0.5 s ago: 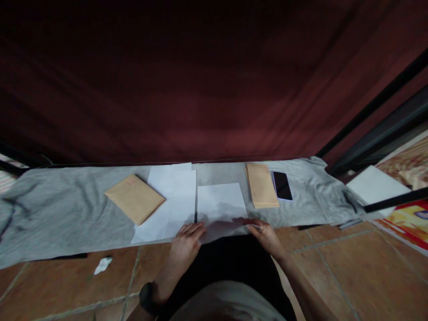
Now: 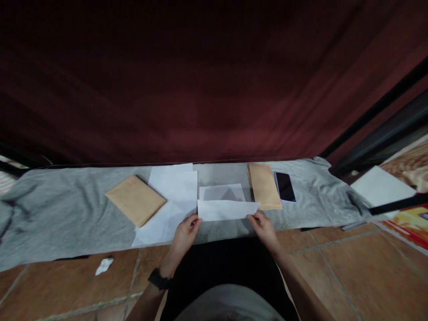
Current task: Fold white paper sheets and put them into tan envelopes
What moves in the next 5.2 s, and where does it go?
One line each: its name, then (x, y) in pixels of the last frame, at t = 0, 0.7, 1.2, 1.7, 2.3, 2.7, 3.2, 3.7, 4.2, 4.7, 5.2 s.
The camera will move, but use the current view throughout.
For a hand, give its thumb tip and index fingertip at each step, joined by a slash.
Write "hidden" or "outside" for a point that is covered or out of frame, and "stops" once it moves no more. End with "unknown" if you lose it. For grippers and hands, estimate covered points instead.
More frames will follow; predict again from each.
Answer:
left hand: (200, 220)/(202, 222) (199, 211)/(200, 215) (201, 209)/(199, 211) (203, 211)/(205, 205) (224, 218)/(227, 205) (223, 217)/(226, 204) (222, 216)/(222, 201) (221, 203)/(221, 190) stops
right hand: (249, 217)/(247, 216) (244, 207)/(246, 197) (241, 207)/(240, 199) (228, 213)/(228, 200) (232, 212)/(231, 200) (228, 210)/(227, 198) (229, 209)/(230, 197) (229, 209)/(231, 196) unknown

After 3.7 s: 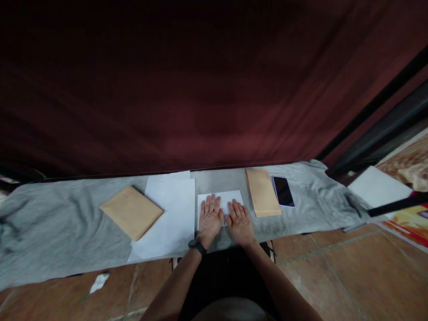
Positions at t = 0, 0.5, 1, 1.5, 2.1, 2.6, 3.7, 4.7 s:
left hand: (220, 211)/(220, 198) (220, 211)/(220, 199) (219, 212)/(220, 199) (219, 212)/(220, 199) (217, 212)/(218, 200) (214, 210)/(210, 198) (220, 212)/(218, 199) (220, 216)/(221, 203)

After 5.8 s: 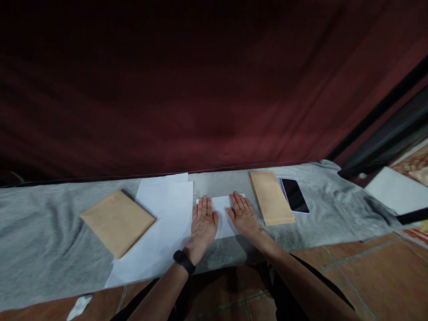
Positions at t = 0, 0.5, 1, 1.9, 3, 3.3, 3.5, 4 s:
left hand: (214, 214)/(209, 200) (220, 224)/(217, 208) (215, 225)/(216, 209) (220, 219)/(219, 202) (216, 218)/(213, 201) (216, 219)/(212, 202) (224, 229)/(223, 210) (213, 241)/(223, 224)
right hand: (229, 210)/(232, 196) (231, 209)/(234, 195) (222, 219)/(219, 206) (229, 215)/(233, 199) (230, 211)/(233, 196) (233, 212)/(237, 196) (229, 221)/(228, 205) (232, 240)/(227, 217)

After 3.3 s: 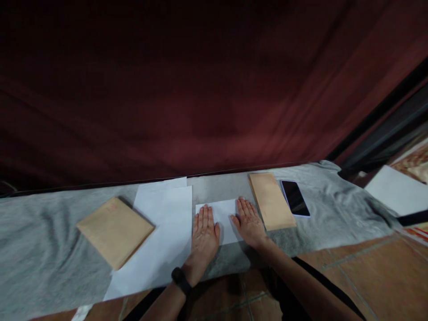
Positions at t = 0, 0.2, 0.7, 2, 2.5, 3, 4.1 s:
left hand: (216, 225)/(212, 208) (224, 235)/(223, 216) (214, 249)/(223, 230) (219, 220)/(215, 206) (215, 224)/(208, 209) (218, 244)/(215, 224) (222, 252)/(220, 230)
right hand: (233, 217)/(237, 201) (229, 227)/(228, 211) (233, 247)/(227, 223) (226, 219)/(223, 205) (236, 221)/(238, 204) (235, 240)/(238, 220) (236, 245)/(239, 224)

